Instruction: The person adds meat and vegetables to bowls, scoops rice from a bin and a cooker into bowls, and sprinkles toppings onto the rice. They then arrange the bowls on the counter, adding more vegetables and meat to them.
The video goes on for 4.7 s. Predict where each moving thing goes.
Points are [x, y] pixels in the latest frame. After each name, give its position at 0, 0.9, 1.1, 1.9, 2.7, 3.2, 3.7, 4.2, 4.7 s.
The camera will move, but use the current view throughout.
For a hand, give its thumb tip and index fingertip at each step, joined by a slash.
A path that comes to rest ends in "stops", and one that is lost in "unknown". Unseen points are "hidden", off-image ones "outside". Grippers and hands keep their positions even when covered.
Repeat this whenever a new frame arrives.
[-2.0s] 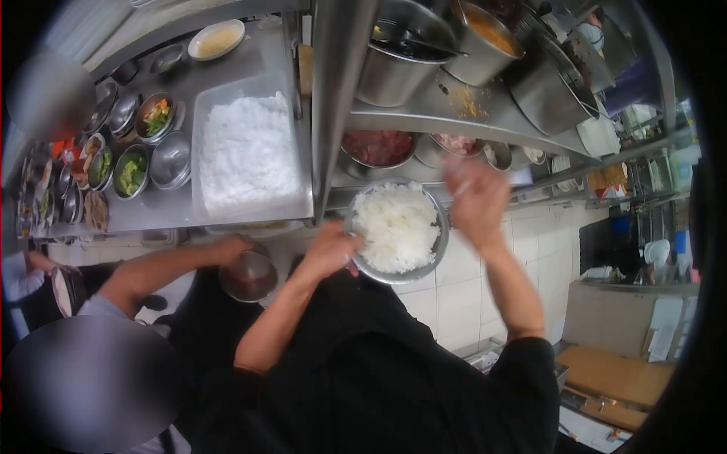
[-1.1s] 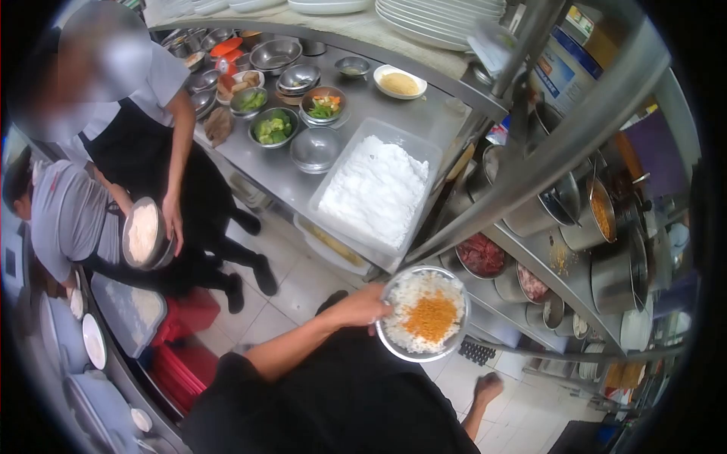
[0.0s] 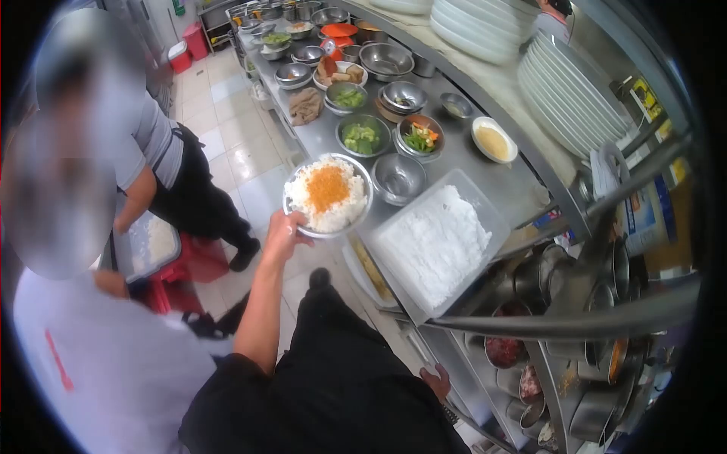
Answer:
steel bowl of rice: [327, 195] [319, 129] stops
crumpled brown cloth: [304, 107] [304, 107] [304, 107] [305, 103] [302, 97] [305, 83] stops
left hand: [302, 219]/[309, 216] [296, 132]/[301, 134] [294, 125]/[303, 132] [295, 96]/[294, 96] [292, 103]/[303, 91] [273, 107]/[273, 111] [271, 128]/[269, 130] [269, 124]/[268, 126] [263, 135]/[262, 138]
right hand: [421, 374]/[437, 365] [330, 152]/[334, 150] [320, 120]/[324, 117] [293, 78]/[300, 77] [324, 52]/[336, 47] [320, 75]/[322, 76] [312, 82]/[312, 85] [356, 106]/[362, 104] [375, 102]/[380, 103]

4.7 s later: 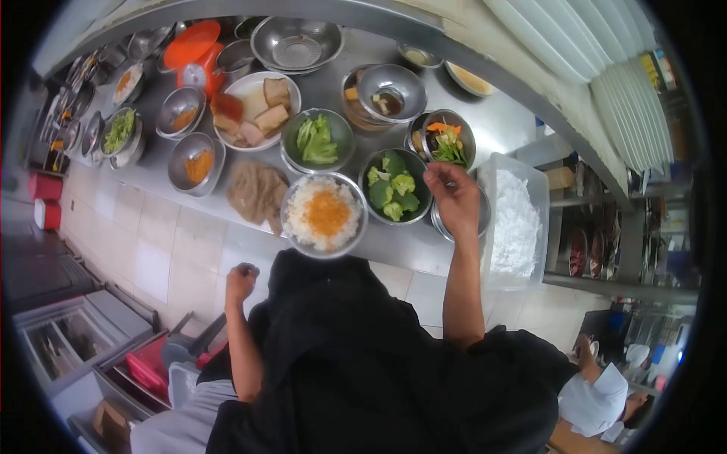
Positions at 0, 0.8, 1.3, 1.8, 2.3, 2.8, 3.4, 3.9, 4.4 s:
steel bowl of carrots and green vegetables: [443, 141] [445, 141] [445, 141] [444, 136] [450, 112] [453, 102] stops
stacked steel bowls with sauce and tofu: [385, 96] [385, 96] [386, 96] [385, 94] [395, 82] [397, 75] stops
steel bowl of leafy greens: [317, 141] [317, 141] [317, 141] [317, 141] [317, 141] [317, 141] [317, 141] [344, 124] [357, 113]
steel bowl of broccoli: [394, 186] [394, 186] [394, 186] [394, 186] [394, 186] [394, 186] [394, 186] [406, 164] [416, 146]
left hand: [255, 270]/[254, 270] [245, 215]/[244, 211] [363, 134]/[370, 125] [363, 128]/[362, 126] [372, 104]/[369, 105] [320, 83]/[315, 80] [276, 153]/[281, 163] [327, 129]/[335, 137] [219, 181]/[228, 189]
right hand: [429, 175]/[431, 168] [463, 164]/[468, 153] [448, 172]/[447, 166] [443, 167]/[442, 161] [445, 135]/[447, 133] [445, 125]/[457, 114] [398, 248]/[405, 247] [407, 197]/[402, 193] [374, 217]/[371, 211]

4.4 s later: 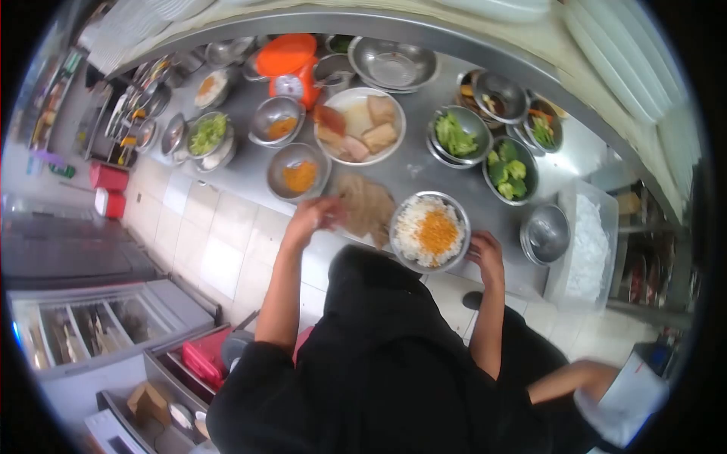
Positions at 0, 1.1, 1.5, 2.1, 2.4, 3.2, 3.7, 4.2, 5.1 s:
steel bowl of rice: [429, 232] [429, 231] [431, 231] [481, 239] [491, 235] stops
steel bowl of rice with orange topping: [211, 87] [215, 89] [212, 86] [230, 106] [368, 171] [426, 200] stops
steel bowl of orange topping: [299, 173] [299, 173] [299, 173] [299, 173] [299, 173] [299, 173] [305, 177] [247, 102] [226, 98]
left hand: [333, 194]/[339, 202] [219, 95]/[226, 91] [220, 95]/[221, 93] [213, 131]/[219, 131] [336, 192]/[347, 194] [332, 221]/[338, 226] [230, 188]/[238, 190] [215, 214]/[221, 216] [199, 244]/[204, 244]
right hand: [475, 237]/[471, 231] [427, 270]/[425, 264] [425, 262]/[420, 257] [469, 267]/[463, 261] [480, 263]/[474, 257] [375, 244]/[373, 242] [317, 197]/[328, 195] [262, 113]/[270, 112] [237, 99]/[239, 100]

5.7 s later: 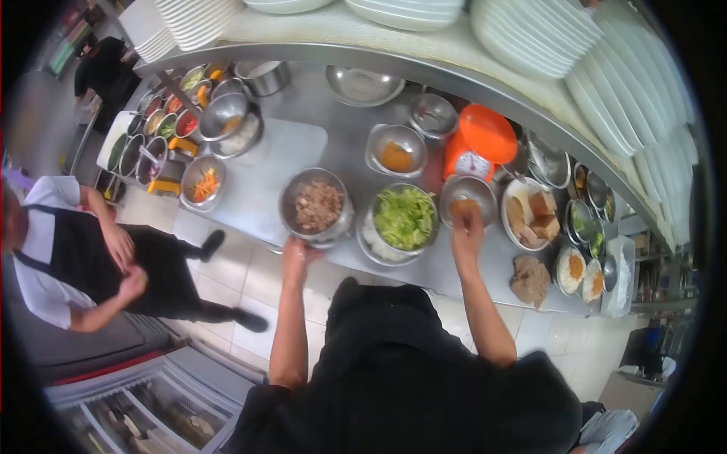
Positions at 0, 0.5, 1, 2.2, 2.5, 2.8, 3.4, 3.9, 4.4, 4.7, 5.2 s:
bowl of chopped meat stacked on rice bowl: [317, 207] [315, 206] [379, 254] [492, 261] stops
bowl of lettuce stacked on rice bowl: [402, 220] [402, 221] [459, 279] [545, 281] stops
steel bowl of carrot strips and vegetables: [203, 184] [203, 184] [203, 184] [203, 184] [203, 184] [203, 184] [218, 196] [330, 157] [349, 139] [347, 132] [347, 132]
left hand: [300, 232]/[309, 229] [298, 230]/[310, 229] [357, 263]/[362, 258] [378, 302]/[380, 305] [286, 336]/[291, 331] [181, 221]/[189, 219] [206, 209]/[210, 204] [311, 169]/[309, 169] [336, 148]/[340, 158] [290, 165]/[296, 175] [190, 132]/[205, 130]
right hand: [453, 213]/[456, 207] [416, 237]/[404, 239] [468, 292]/[457, 290] [503, 318]/[496, 312] [389, 283]/[389, 283] [320, 255]/[325, 250] [260, 220]/[271, 215] [341, 174]/[356, 169] [361, 151]/[371, 151] [354, 149]/[363, 156] [265, 116]/[277, 117]

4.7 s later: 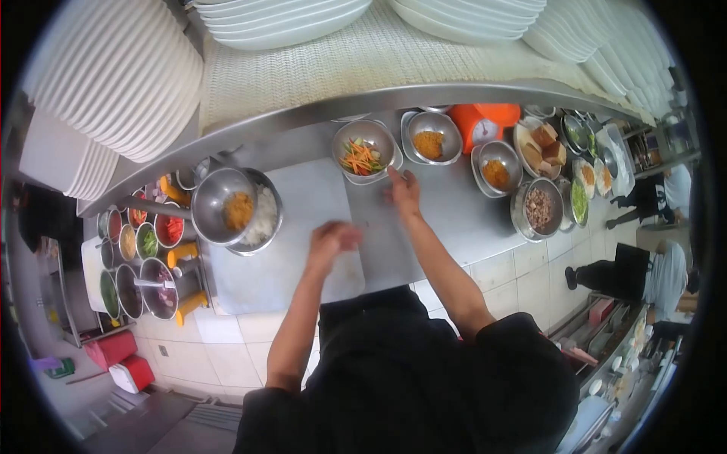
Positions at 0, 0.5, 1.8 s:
bowl of orange topping stacked on rice bowl: [235, 209] [235, 209] [472, 193]
left hand: [342, 222]/[349, 227] [191, 244]/[204, 230] [430, 194]/[428, 189]
right hand: [390, 170]/[395, 171] [286, 184]/[289, 175] [515, 224]/[510, 213]

